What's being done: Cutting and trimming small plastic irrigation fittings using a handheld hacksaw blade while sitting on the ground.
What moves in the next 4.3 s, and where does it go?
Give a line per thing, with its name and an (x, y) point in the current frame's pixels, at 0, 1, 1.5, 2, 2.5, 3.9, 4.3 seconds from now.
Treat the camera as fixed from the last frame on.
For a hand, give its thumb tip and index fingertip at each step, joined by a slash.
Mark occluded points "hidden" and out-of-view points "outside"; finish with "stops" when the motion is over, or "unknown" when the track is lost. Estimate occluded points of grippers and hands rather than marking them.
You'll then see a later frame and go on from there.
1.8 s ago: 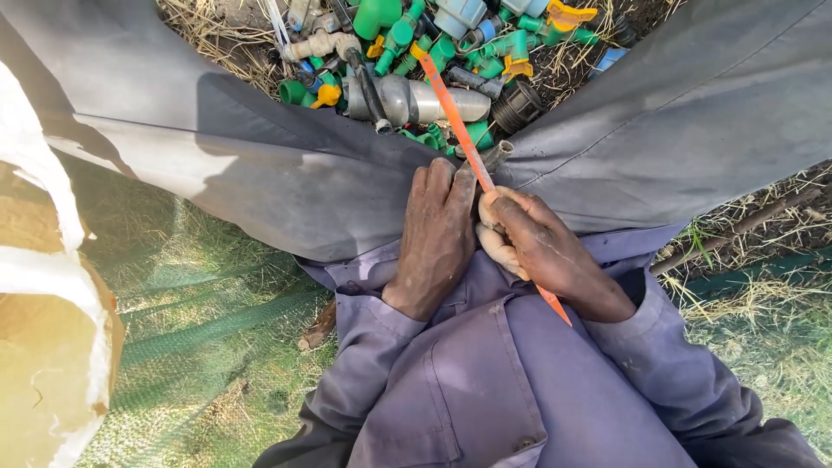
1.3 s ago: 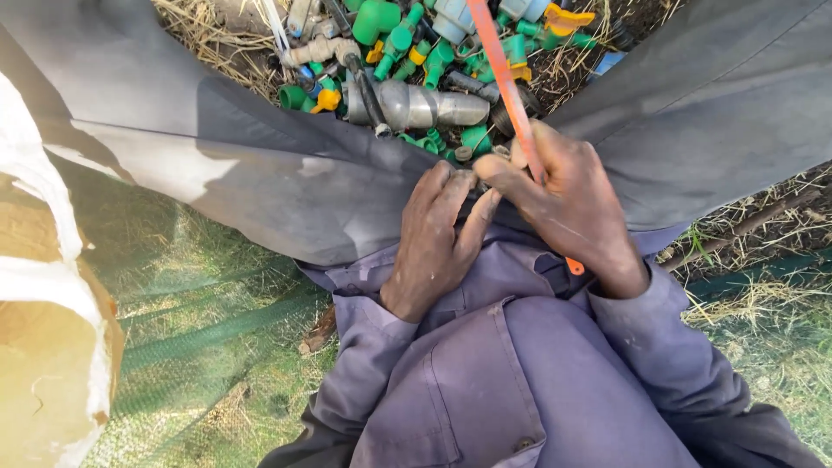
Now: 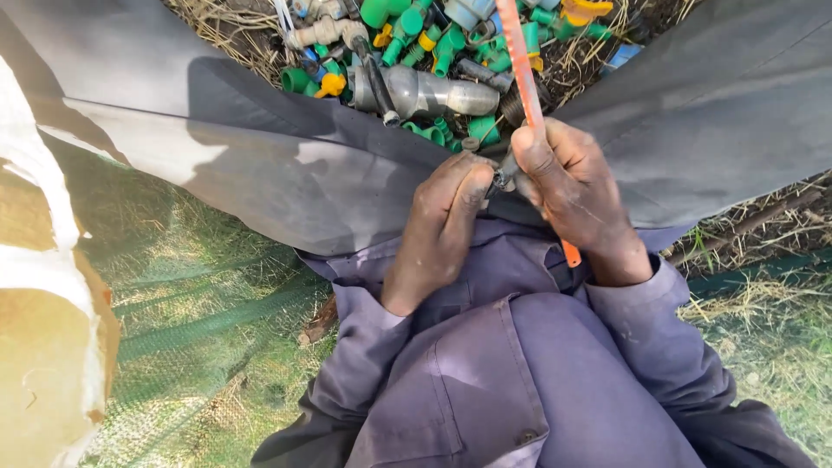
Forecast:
orange hacksaw blade: (536, 125) (499, 179) (486, 182) (483, 174) (488, 179) (555, 130) (519, 124)
small black elbow connector: (495, 181) (481, 185) (474, 184) (481, 180) (471, 177) (494, 186) (494, 205)
short dark pipe stub: (511, 165) (481, 153) (475, 154) (482, 155) (472, 151) (501, 159) (504, 187)
left hand: (481, 173)/(503, 183) (479, 184)/(513, 158) (476, 190)/(489, 157) (483, 193)/(487, 163) (479, 184)/(485, 165) (504, 188)/(504, 172) (516, 208)/(504, 177)
right hand: (525, 129)/(518, 170) (519, 209)/(538, 231) (500, 217)/(524, 208) (492, 206)/(507, 190) (505, 215)/(520, 198) (535, 150)/(548, 185) (496, 152)/(531, 166)

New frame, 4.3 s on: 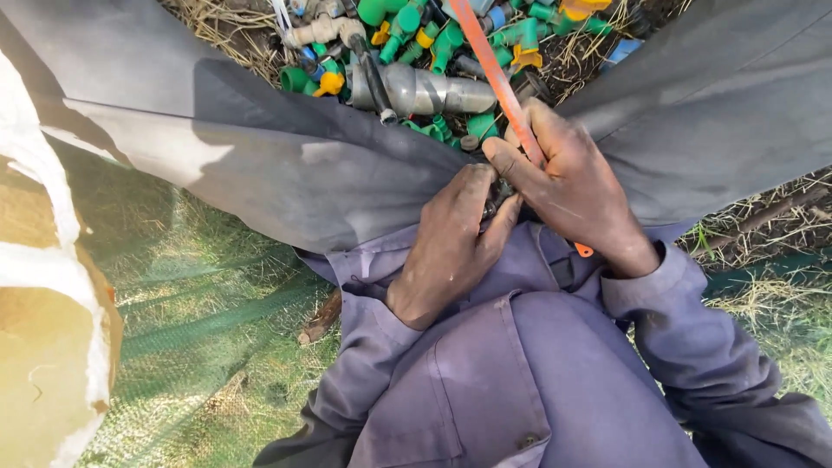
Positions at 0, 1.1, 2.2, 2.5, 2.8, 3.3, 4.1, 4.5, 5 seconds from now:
orange hacksaw blade: (517, 120) (527, 117) (481, 191) (481, 191) (480, 190) (485, 191) (486, 196) (487, 198) (523, 195)
small black elbow connector: (493, 203) (484, 206) (472, 196) (470, 187) hidden hidden hidden hidden (491, 205)
short dark pipe stub: (503, 185) (503, 187) (477, 167) (473, 164) (479, 169) (472, 158) (473, 162) (475, 176) (494, 186)
left hand: (515, 206)/(503, 174) (476, 184)/(507, 202) (466, 185)/(490, 218) (469, 184)/(481, 210) (486, 200)/(478, 216) (472, 195)/(477, 223) (478, 194)/(485, 213) (479, 203)/(477, 221) (501, 214)/(496, 227)
right hand: (495, 149)/(531, 162) (505, 165)/(525, 173) (497, 215)/(521, 232) (493, 221)/(513, 227) (492, 209)/(500, 212) (502, 212)/(520, 219) (497, 220)/(521, 228) (500, 223)/(507, 224) (544, 224)/(513, 232)

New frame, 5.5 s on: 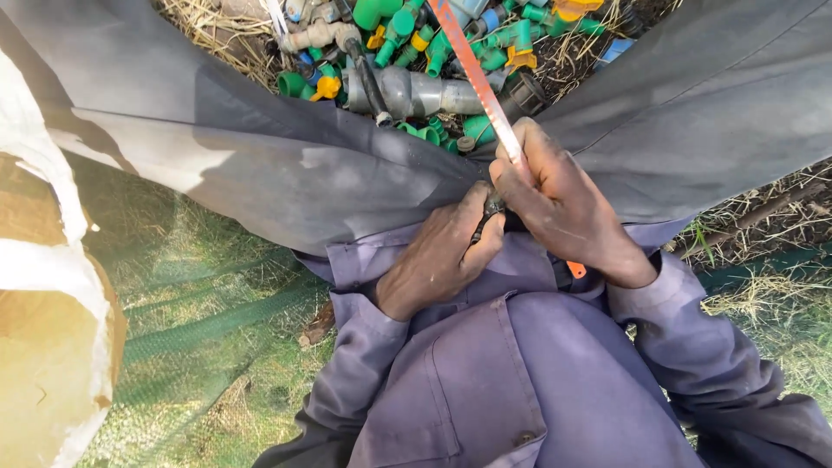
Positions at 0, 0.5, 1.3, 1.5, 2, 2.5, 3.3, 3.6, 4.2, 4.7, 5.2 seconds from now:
orange hacksaw blade: (503, 133) (518, 137) (579, 99) (564, 86) (578, 200) (705, 287) (685, 266) (656, 257) (586, 189) (573, 189) (564, 180)
small black elbow connector: (489, 213) (482, 217) (444, 178) (448, 180) (509, 229) (426, 184) hidden hidden hidden hidden hidden
short dark pipe stub: (498, 194) (497, 191) (511, 94) hidden hidden hidden hidden hidden hidden hidden hidden
green valve with yellow handle: hidden hidden hidden hidden hidden hidden hidden hidden (426, 68) (426, 92) (394, 145)
left hand: (505, 215)/(497, 209) (499, 207)/(495, 203) (435, 165)/(448, 196) (405, 143)/(455, 200) (510, 227)/(520, 221) (393, 182)/(413, 144) (505, 211)/(528, 176) (390, 222)/(416, 180) (433, 119)/(419, 65) (420, 109)/(409, 60) (397, 170)/(378, 100)
right hand: (497, 164)/(512, 184) (503, 151)/(504, 161) (542, 99)/(566, 100) (517, 110)/(523, 80) (526, 237)/(562, 236) (667, 288)/(683, 301) (646, 270)/(657, 278) (618, 263)/(629, 275) (543, 215)/(561, 227) (529, 216)/(545, 234) (521, 210)/(542, 225)

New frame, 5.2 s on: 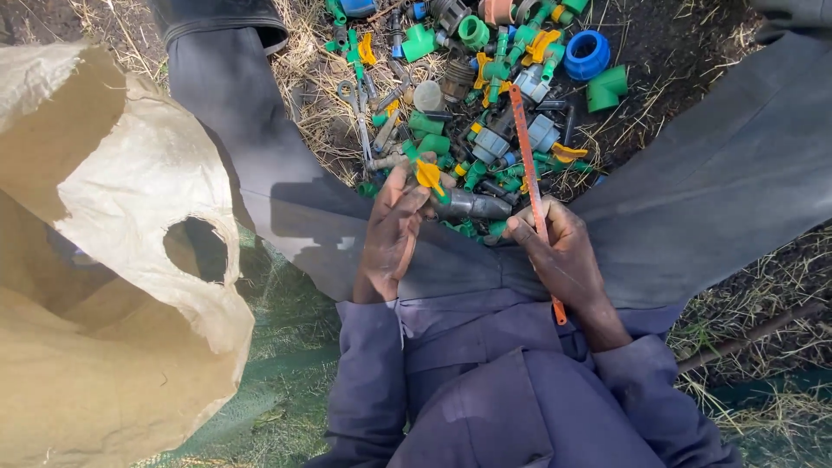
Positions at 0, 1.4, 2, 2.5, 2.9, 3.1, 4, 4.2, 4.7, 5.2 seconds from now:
orange hacksaw blade: (537, 204) (538, 199) (538, 199) (536, 196) (534, 195) (537, 196) (554, 190) (565, 184) (587, 183) (512, 224)
black pipe piece with blue stripe: hidden hidden (394, 168) (353, 147) (347, 136) stops
left hand: (428, 187)/(421, 152) (404, 196)/(406, 161) (387, 179)/(378, 177) (345, 157)/(321, 149) (434, 171)/(431, 140) (425, 164)/(425, 146) (480, 206)/(481, 199) (496, 223)/(496, 189) (485, 214)/(491, 191) (490, 211)/(487, 197)
right hand: (509, 223)/(524, 236) (512, 221)/(522, 225) (510, 217)/(525, 230) (509, 218)/(526, 231) (507, 217)/(521, 227) (508, 217)/(522, 228) (520, 221)/(543, 219) (530, 214)/(556, 214) (588, 199)/(573, 211) (517, 240)/(523, 256)

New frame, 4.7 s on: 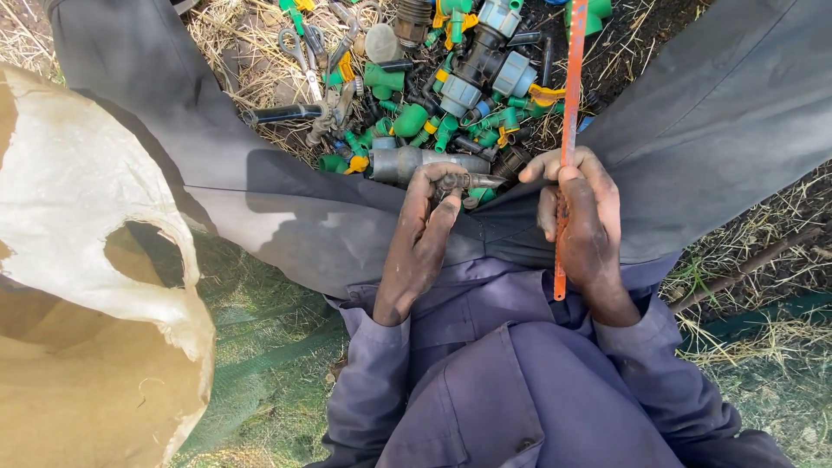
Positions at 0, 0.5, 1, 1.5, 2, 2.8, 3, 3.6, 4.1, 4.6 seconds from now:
orange hacksaw blade: (568, 146) (486, 199) (486, 210) (486, 214) (488, 223) (477, 218) (477, 216) (474, 212) (505, 195) (479, 217)
dusty grey fitting with pointed end: (464, 183) (454, 188) (442, 190) (441, 189) (444, 192) (440, 193) (442, 192) (440, 195) (454, 190) (448, 198)
left hand: (453, 193)/(460, 163) (459, 190)/(456, 169) (454, 193)/(453, 201) (452, 193)/(450, 197) (447, 195)/(449, 210) (447, 204)/(441, 209) (447, 201)/(441, 208) (452, 200)/(446, 208) (440, 200)/(466, 191) (438, 203)/(465, 195)
right hand: (571, 164)/(554, 179) (493, 219)/(502, 233) (494, 237)/(504, 235) (495, 239)/(500, 224) (495, 245)/(506, 239) (481, 239)/(493, 244) (481, 235)/(492, 238) (474, 227)/(484, 238) (508, 215)/(505, 249) (477, 231)/(494, 256)

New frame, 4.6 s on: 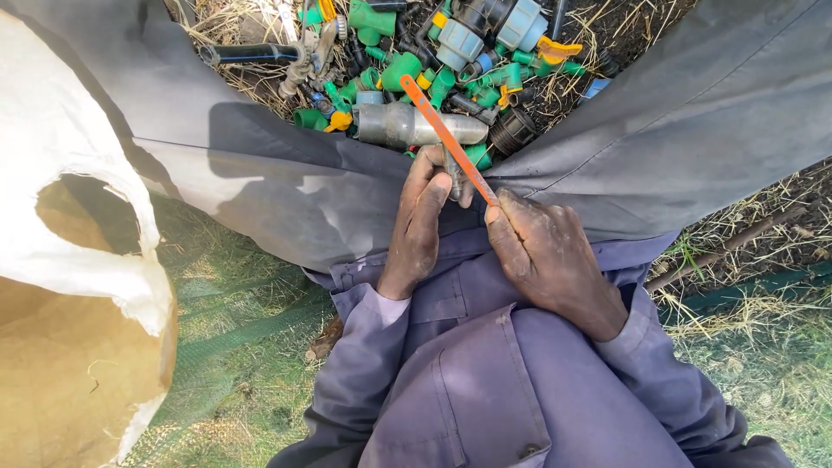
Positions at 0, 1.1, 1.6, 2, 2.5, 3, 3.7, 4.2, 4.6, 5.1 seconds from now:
orange hacksaw blade: (486, 192) (476, 186) (460, 178) (461, 186) (453, 175) (452, 172) (455, 180) (466, 193) (477, 200) (471, 201)
dusty grey fitting with pointed end: (454, 170) (454, 167) (447, 168) (434, 156) (443, 170) (442, 165) (439, 169) (441, 172) (449, 177) (453, 169)
left hand: (444, 176)/(471, 167) (464, 191)/(467, 172) (455, 189)/(450, 160) (439, 178)/(452, 187) (444, 192)/(461, 183) (444, 189)/(460, 188) (449, 185)/(466, 189) (442, 189)/(460, 183) (460, 198)/(438, 153) (448, 190)/(450, 156)
right hand: (485, 208)/(501, 236) (483, 201)/(494, 217) (462, 193)/(476, 204) (467, 207)/(482, 216) (455, 190)/(470, 204) (458, 186)/(473, 206) (459, 199)/(475, 220) (462, 201)/(475, 240) (469, 207)/(474, 238) (469, 213)/(478, 245)

